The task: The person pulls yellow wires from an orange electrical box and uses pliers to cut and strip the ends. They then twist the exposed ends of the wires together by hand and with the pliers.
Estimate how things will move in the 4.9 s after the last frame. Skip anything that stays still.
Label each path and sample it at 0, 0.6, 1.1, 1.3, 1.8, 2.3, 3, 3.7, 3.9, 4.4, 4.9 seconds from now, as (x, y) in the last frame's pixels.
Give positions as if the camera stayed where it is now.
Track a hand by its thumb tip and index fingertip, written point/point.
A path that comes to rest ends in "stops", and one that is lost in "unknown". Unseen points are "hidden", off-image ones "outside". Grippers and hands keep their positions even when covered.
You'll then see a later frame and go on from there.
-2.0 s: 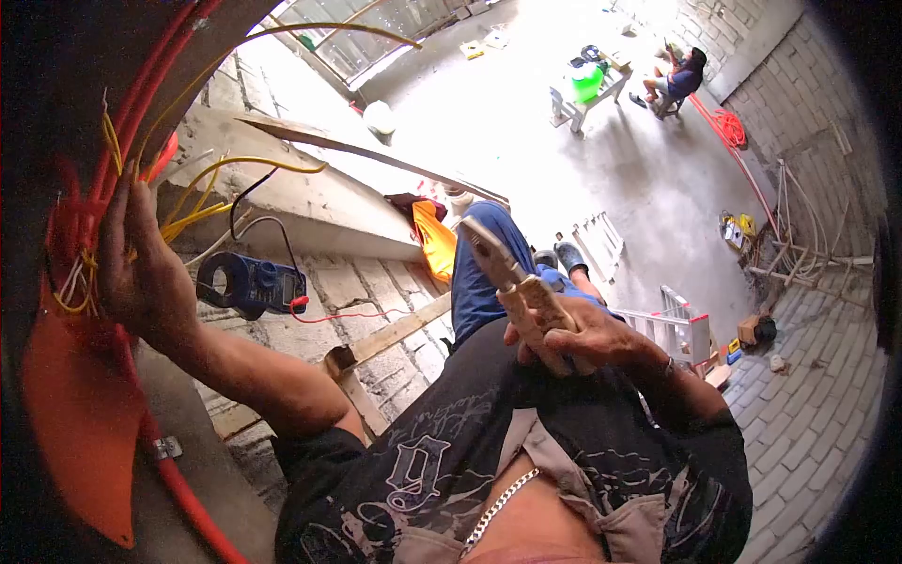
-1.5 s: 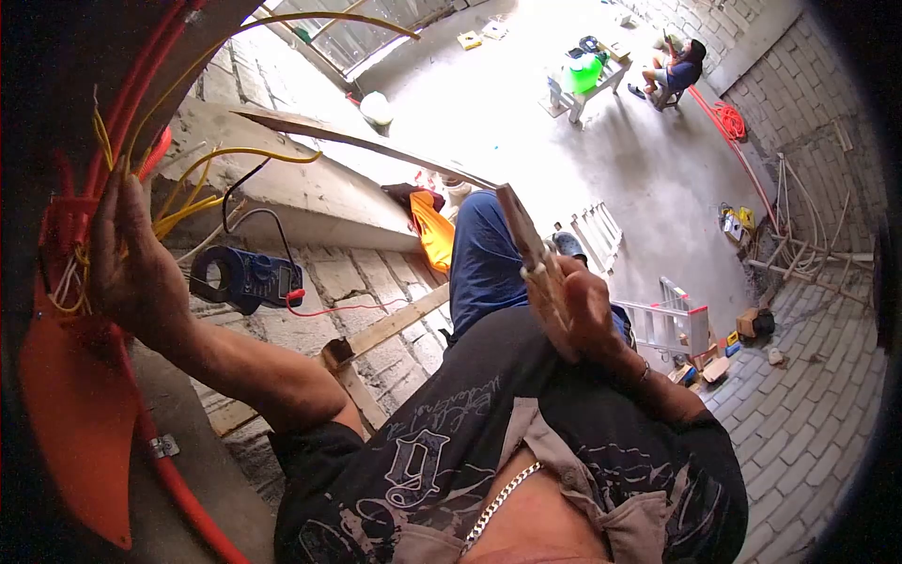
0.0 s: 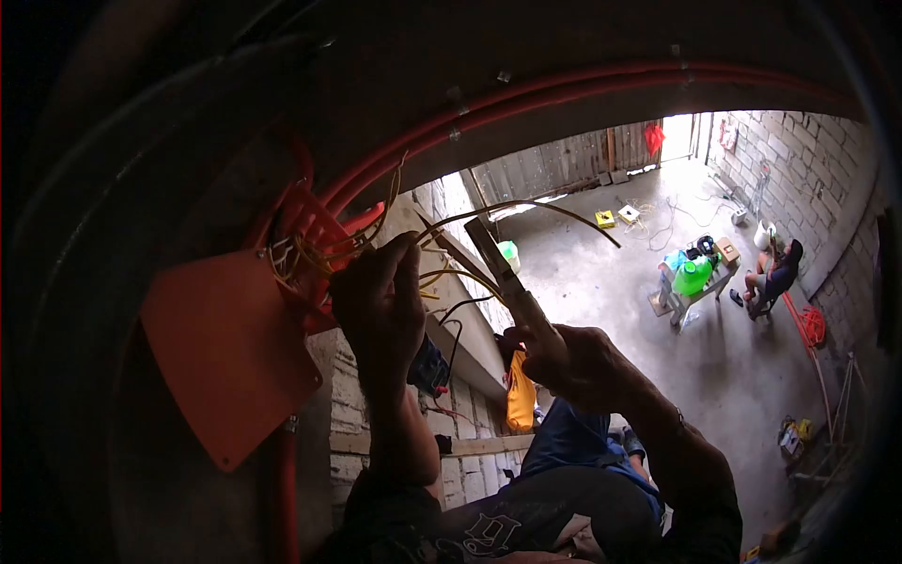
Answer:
pliers with pale handles: (516, 293) (506, 267) (506, 264) (502, 257) (500, 265) (501, 262) (503, 261) (497, 282) (496, 283) (488, 278) (481, 270)
yellow wire: (454, 219) (450, 225) (438, 232) (432, 229) (440, 229) (442, 224) (463, 221) (480, 218) (482, 217) (478, 197) (475, 201)
right hand: (524, 366)/(516, 337) (512, 333)/(504, 305) (503, 328)/(503, 309) (501, 327)/(510, 315) (504, 339)/(496, 313) (506, 331)/(500, 303) (507, 334)/(501, 306) (508, 331)/(506, 302) (505, 345)/(509, 315) (506, 347)/(518, 295) (502, 326)/(524, 291)

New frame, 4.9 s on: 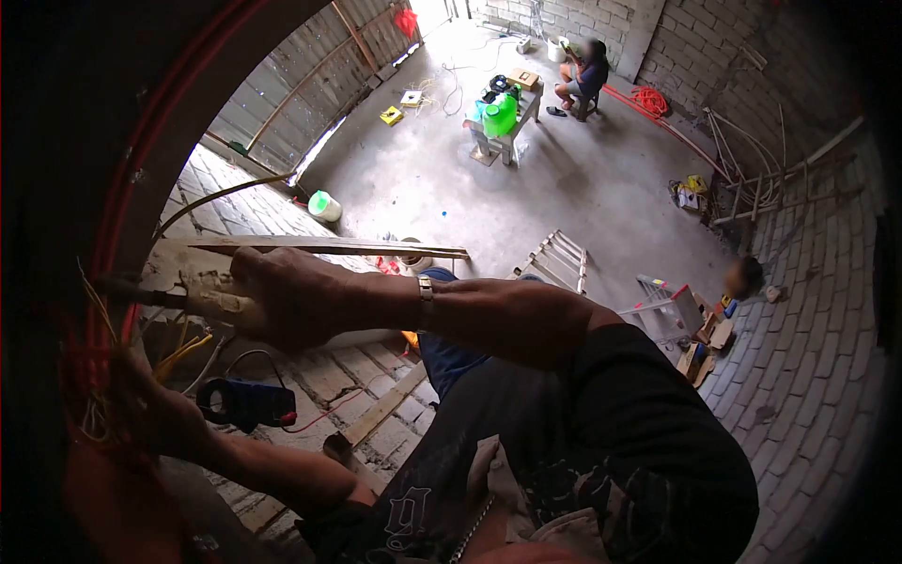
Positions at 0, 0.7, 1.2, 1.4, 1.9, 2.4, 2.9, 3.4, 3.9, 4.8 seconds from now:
pliers with pale handles: (190, 302) (336, 250) (336, 218) (282, 258) (218, 301) (214, 299) (207, 274) (212, 255) (213, 241) (182, 314)
yellow wire: (158, 237) (126, 336) (121, 324) (124, 321) (127, 312) (132, 317) (123, 328) (111, 327) (131, 320) (121, 311)
left hand: (129, 361)/(119, 343) (128, 344)/(127, 341) (120, 349)/(120, 346) (125, 351)/(125, 350) (130, 345)/(127, 343) (135, 343)/(129, 340) (142, 339)/(125, 332) (112, 368)/(99, 362) (139, 348)/(124, 326) (132, 349)/(124, 339)
right hand: (245, 335)/(247, 281) (376, 290)/(358, 273) (364, 275)/(382, 263) (332, 328)/(316, 309) (280, 373)/(270, 343) (274, 364)/(277, 339) (260, 328)/(271, 297) (261, 296)/(260, 271) (280, 247)/(255, 232) (224, 358)/(205, 321)

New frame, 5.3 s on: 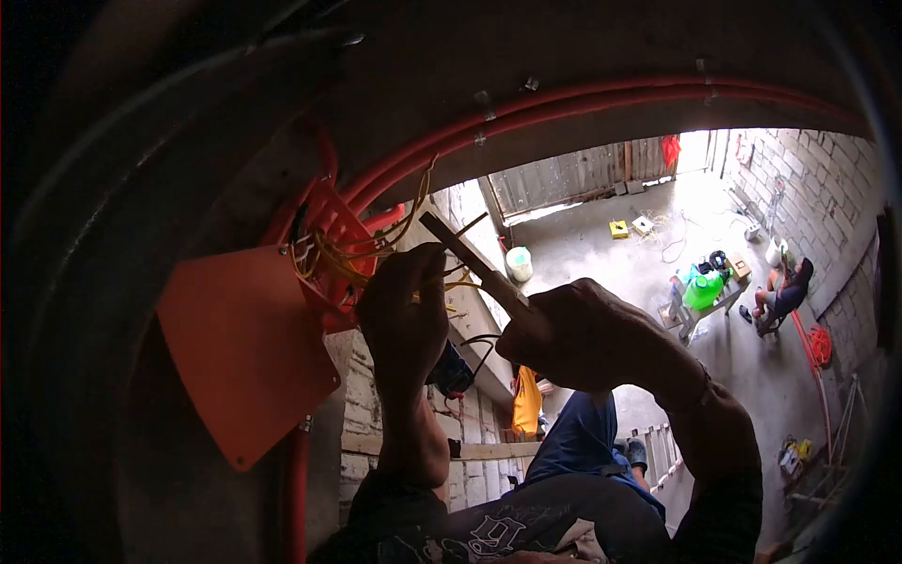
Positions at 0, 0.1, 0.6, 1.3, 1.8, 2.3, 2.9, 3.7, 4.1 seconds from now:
pliers with pale handles: (493, 282) (489, 282) (463, 257) (492, 285) (423, 258) (550, 331) (478, 262) (502, 296) (504, 300)
yellow wire: (459, 234) (452, 233) (415, 225) (424, 228) (383, 247) (397, 240) (414, 232) (443, 257) (458, 269)
left hand: (436, 264)/(437, 253) (434, 263)/(433, 254) (411, 276)/(403, 253) (417, 265)/(416, 250) (384, 272)/(389, 269) (442, 277)/(437, 258) (421, 272)/(418, 256) (473, 289)/(447, 289) (482, 293)/(452, 301)
right hand: (514, 363)/(530, 351) (517, 349)/(527, 344) (501, 289)/(491, 268) (508, 341)/(534, 333) (469, 268)/(452, 250) (532, 341)/(542, 343) (515, 306)/(521, 289) (532, 344)/(554, 332) (517, 340)/(542, 338)

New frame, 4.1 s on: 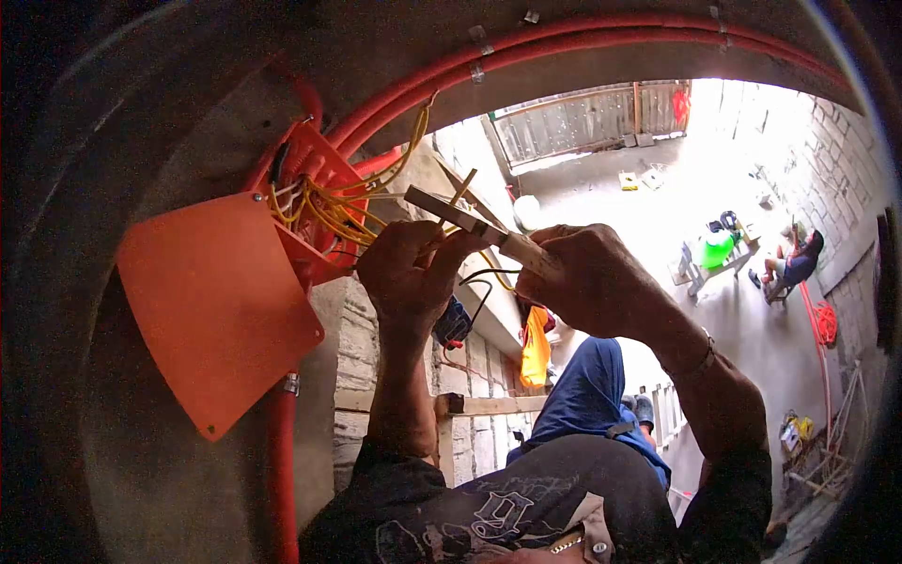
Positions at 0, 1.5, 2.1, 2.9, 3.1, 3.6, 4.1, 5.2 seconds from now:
pliers with pale handles: (505, 241) (524, 220) (520, 225) (510, 234) (515, 242) (533, 227) (520, 224) (529, 214)
yellow wire: (451, 206) (463, 193) (464, 192) (458, 200) (466, 205) (489, 186) (469, 179) (471, 183)
left hand: (478, 232)/(445, 241) (448, 216)/(448, 212) (487, 223)/(457, 226) (484, 229)/(443, 242) (489, 236)/(451, 233) (465, 210)/(465, 202) (454, 213)/(452, 207) (504, 213)/(464, 228)
right hand: (520, 285)/(547, 284) (533, 264)/(529, 237) (535, 272)/(556, 257) (521, 274)/(533, 276) (517, 282)/(524, 268) (533, 283)/(569, 286) (523, 272)/(541, 246) (546, 258)/(560, 239)

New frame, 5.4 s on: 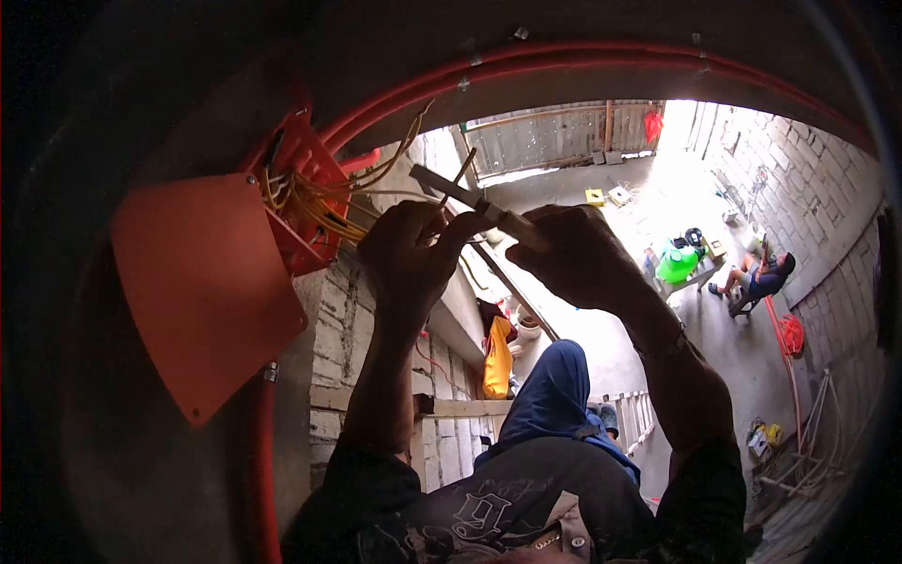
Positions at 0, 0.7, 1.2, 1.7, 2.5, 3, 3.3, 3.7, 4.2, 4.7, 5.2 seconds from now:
pliers with pale handles: (503, 220) (596, 205) (608, 210) (604, 209) (724, 306) (626, 237) (609, 237) (608, 239) (610, 240) (612, 238) (634, 246)
yellow wire: (451, 188) (484, 188) (492, 215) (493, 219) (478, 194) (492, 232) stops
left hand: (484, 222)/(441, 226) (457, 205)/(461, 185) (466, 229)/(467, 216) (460, 227)/(468, 215) (457, 213)/(460, 197) (467, 235)/(462, 232) (465, 233)/(460, 230) (468, 234)/(463, 230) (463, 235)/(460, 234) (464, 235)/(461, 232) (474, 239)/(472, 230)
right hand: (505, 261)/(519, 242) (587, 242)/(593, 235) (643, 226)/(635, 215) (641, 225)/(627, 213) (715, 330)/(721, 337) (665, 259)/(643, 236) (656, 261)/(630, 226) (648, 264)/(629, 232) (651, 253)/(645, 231) (647, 258)/(646, 212) (675, 263)/(657, 236)

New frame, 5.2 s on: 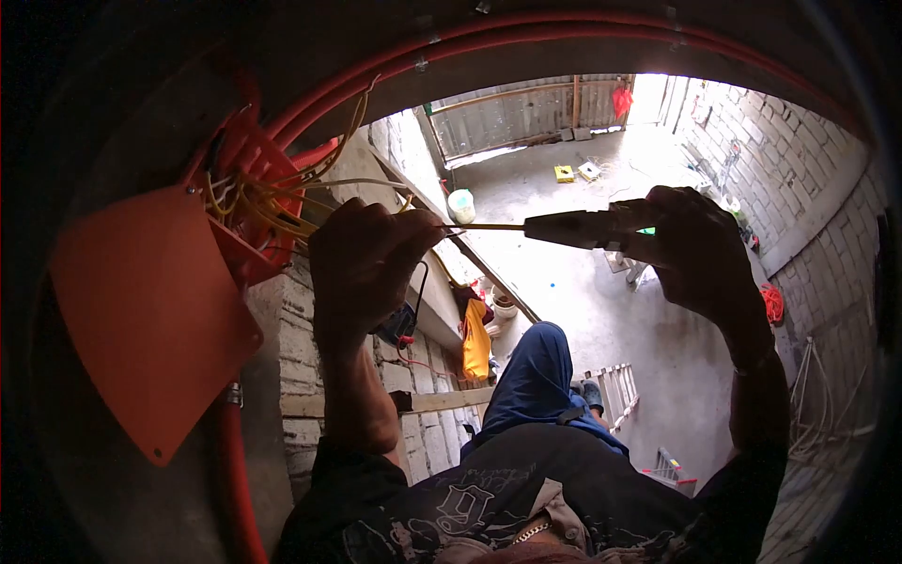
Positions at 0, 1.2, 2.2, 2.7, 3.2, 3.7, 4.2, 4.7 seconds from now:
pliers with pale handles: (612, 228) (597, 342) (474, 210) (446, 207) (450, 208) (419, 205) (417, 200) (413, 184)
yellow wire: (451, 227) (381, 183) (351, 153) (363, 155) (356, 169) (359, 178) (364, 175) (354, 173)
yellow wire: hidden hidden (335, 150) (356, 148) (358, 151) (361, 155) (363, 150) (357, 141)
left hand: (435, 232)/(431, 222) (369, 204)/(364, 189) (346, 183)/(336, 169) (346, 187)/(335, 169) (348, 185)/(338, 172) (350, 190)/(339, 176) (350, 185)/(344, 173) (340, 182)/(336, 167)
right hand: (656, 245)/(637, 216) (585, 397)/(579, 382) (499, 281)/(504, 266) (465, 271)/(479, 261) (478, 280)/(477, 264) (453, 275)/(445, 265) (426, 260)/(452, 259) (449, 246)/(449, 211)

